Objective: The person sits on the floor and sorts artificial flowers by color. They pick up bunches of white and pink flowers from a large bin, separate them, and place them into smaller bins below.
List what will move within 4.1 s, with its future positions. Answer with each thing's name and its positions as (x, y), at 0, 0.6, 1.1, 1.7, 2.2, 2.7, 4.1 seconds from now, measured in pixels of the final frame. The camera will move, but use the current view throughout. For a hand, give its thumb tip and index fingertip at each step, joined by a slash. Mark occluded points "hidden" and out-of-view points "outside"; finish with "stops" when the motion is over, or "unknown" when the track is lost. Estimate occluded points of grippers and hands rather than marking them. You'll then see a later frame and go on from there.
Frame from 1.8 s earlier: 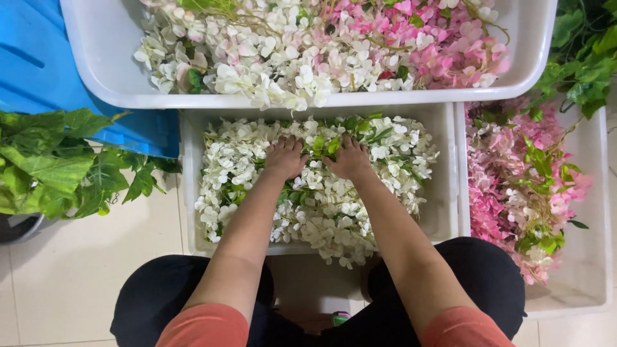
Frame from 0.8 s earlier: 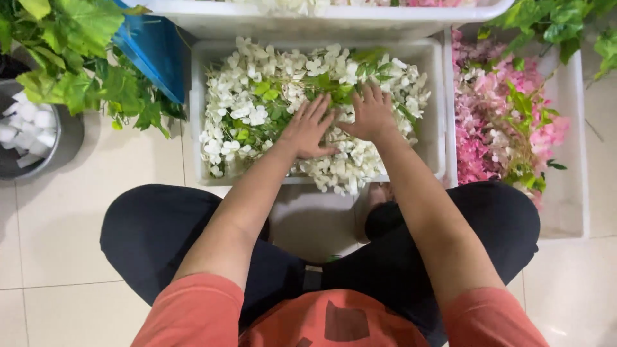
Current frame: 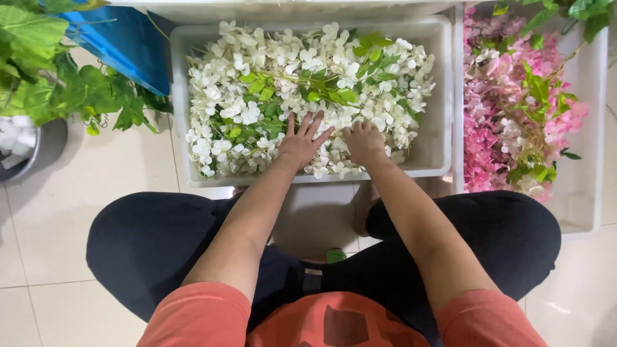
left hand: (312, 148)/(331, 128) (312, 154)/(331, 126) (333, 173)/(330, 127) (322, 172)/(332, 132) (310, 161)/(326, 124) (307, 159)/(322, 125) (294, 80)/(255, 37)
right hand: (351, 154)/(354, 134) (347, 154)/(353, 131) (348, 156)/(349, 120) (340, 177)/(333, 131) (341, 164)/(333, 121) (340, 161)/(332, 124) (320, 84)/(341, 43)

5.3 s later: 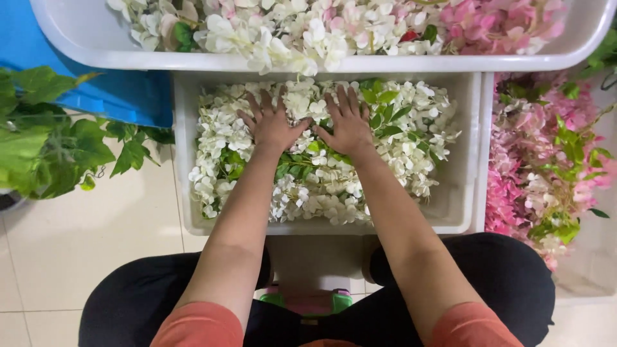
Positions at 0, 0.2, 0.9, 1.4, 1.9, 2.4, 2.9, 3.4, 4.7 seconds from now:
white flower sprig: (280, 49) (280, 49) (280, 49) (280, 49) (314, 33) outside (386, 12) (367, 71) (308, 96)
left hand: (313, 116)/(280, 97) (310, 119)/(278, 88) (333, 165)/(309, 117) (318, 138)/(308, 91) (302, 49)/(289, 46) outside/(304, 12) (294, 33)/outside (326, 82)/outside (282, 50)/outside
right hand: (313, 125)/(327, 93) (314, 129)/(329, 92) (335, 163)/(354, 119) (340, 148)/(359, 120) (323, 74)/(334, 29) (351, 42)/(359, 11) (419, 21)/(408, 30) (365, 128)/(352, 113) (305, 168)/(301, 125)

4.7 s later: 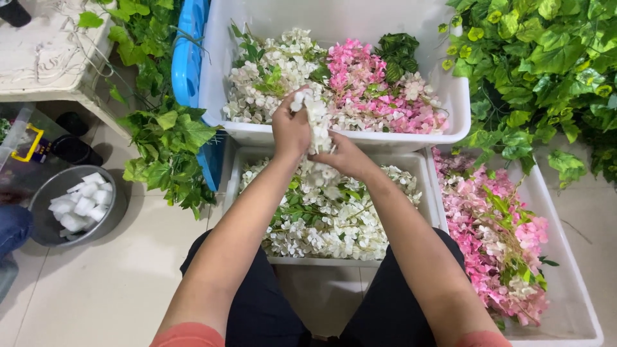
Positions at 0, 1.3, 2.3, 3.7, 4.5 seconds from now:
white flower sprig: (316, 125) (387, 171) (420, 181) (419, 176) hidden
left hand: (307, 107)/(306, 89) (362, 169)/(374, 154) (408, 219)/(411, 204) (396, 188)/(398, 170) (322, 116)/(316, 98)
right hand: (314, 163)/(312, 144) (378, 167)/(387, 162) (406, 190)/(406, 174) (403, 183)/(407, 172) (335, 122)/(338, 110)

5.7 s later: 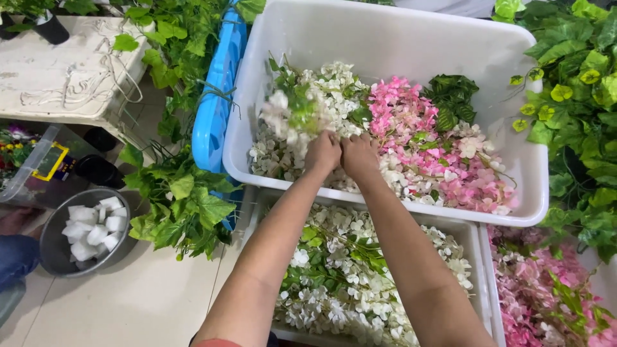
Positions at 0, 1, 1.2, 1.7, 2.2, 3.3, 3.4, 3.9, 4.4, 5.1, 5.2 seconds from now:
pale pink flower stem with green leaves: (308, 123) (315, 97) (312, 105) (305, 118) (344, 119) (426, 177) (404, 189) (395, 197) (437, 230) (448, 227) (449, 223)
left hand: (332, 141)/(332, 138) (336, 105)/(321, 92) (326, 107)/(315, 96) (335, 114)/(324, 105) (366, 131)/(356, 115) (401, 229)/(388, 216) (405, 231)/(390, 215) (401, 231)/(399, 234) (438, 294)/(408, 266) (410, 274)/(395, 273) (408, 279)/(395, 269)
right hand: (342, 150)/(346, 146) (399, 169)/(398, 169) (381, 180)/(383, 159) (387, 184)/(385, 182) (383, 163)/(380, 141) (413, 242)/(403, 239) (403, 260)/(392, 253) (391, 275)/(387, 277) (482, 215)/(486, 218) (496, 213)/(515, 200) (492, 233)/(500, 203)

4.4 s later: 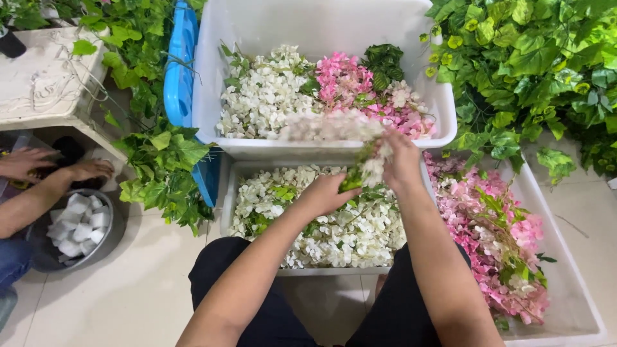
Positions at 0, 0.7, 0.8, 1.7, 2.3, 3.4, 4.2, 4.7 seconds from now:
pale pink flower stem with green leaves: (359, 149) (367, 147) (368, 144) (358, 139) (354, 155) (359, 104) (345, 125) (367, 116)
left hand: (364, 192)/(346, 186) (345, 187)/(336, 192) (343, 190)/(336, 189) (319, 151)/(315, 158) (343, 173)/(352, 138) (308, 103)/(304, 82) (332, 97)/(330, 89) (337, 106)/(323, 76)
right hand: (387, 131)/(390, 133) (407, 138)/(421, 128) (400, 146)/(399, 120) (383, 141)/(380, 148) (362, 169)/(358, 142) (416, 115)/(420, 99) (335, 181)/(339, 157) (349, 158)/(345, 151)

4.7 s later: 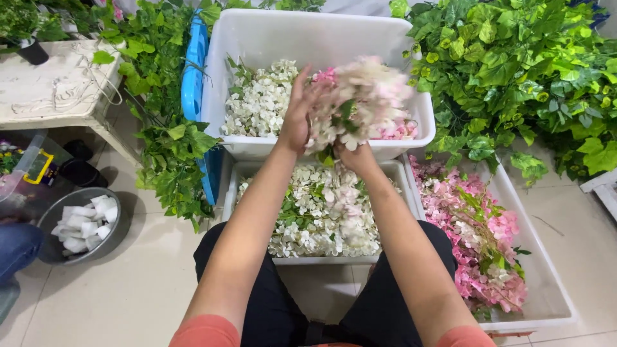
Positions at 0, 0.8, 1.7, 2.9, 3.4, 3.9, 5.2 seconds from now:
pale pink flower stem with green leaves: (355, 108) (361, 105) (363, 129) (506, 186) (523, 220) (495, 221) (488, 211)
left hand: (327, 81)/(316, 64) (334, 134)/(328, 123) (329, 136)/(340, 107) (467, 165)/(484, 160) (501, 193)/(513, 190) (475, 200)/(484, 196) (464, 201)/(474, 185)
right hand: (339, 146)/(336, 140) (342, 161)/(346, 162) (385, 138)/(381, 122) (549, 213)/(552, 198) (549, 249)/(567, 229) (507, 244)/(534, 230) (496, 219)/(517, 209)

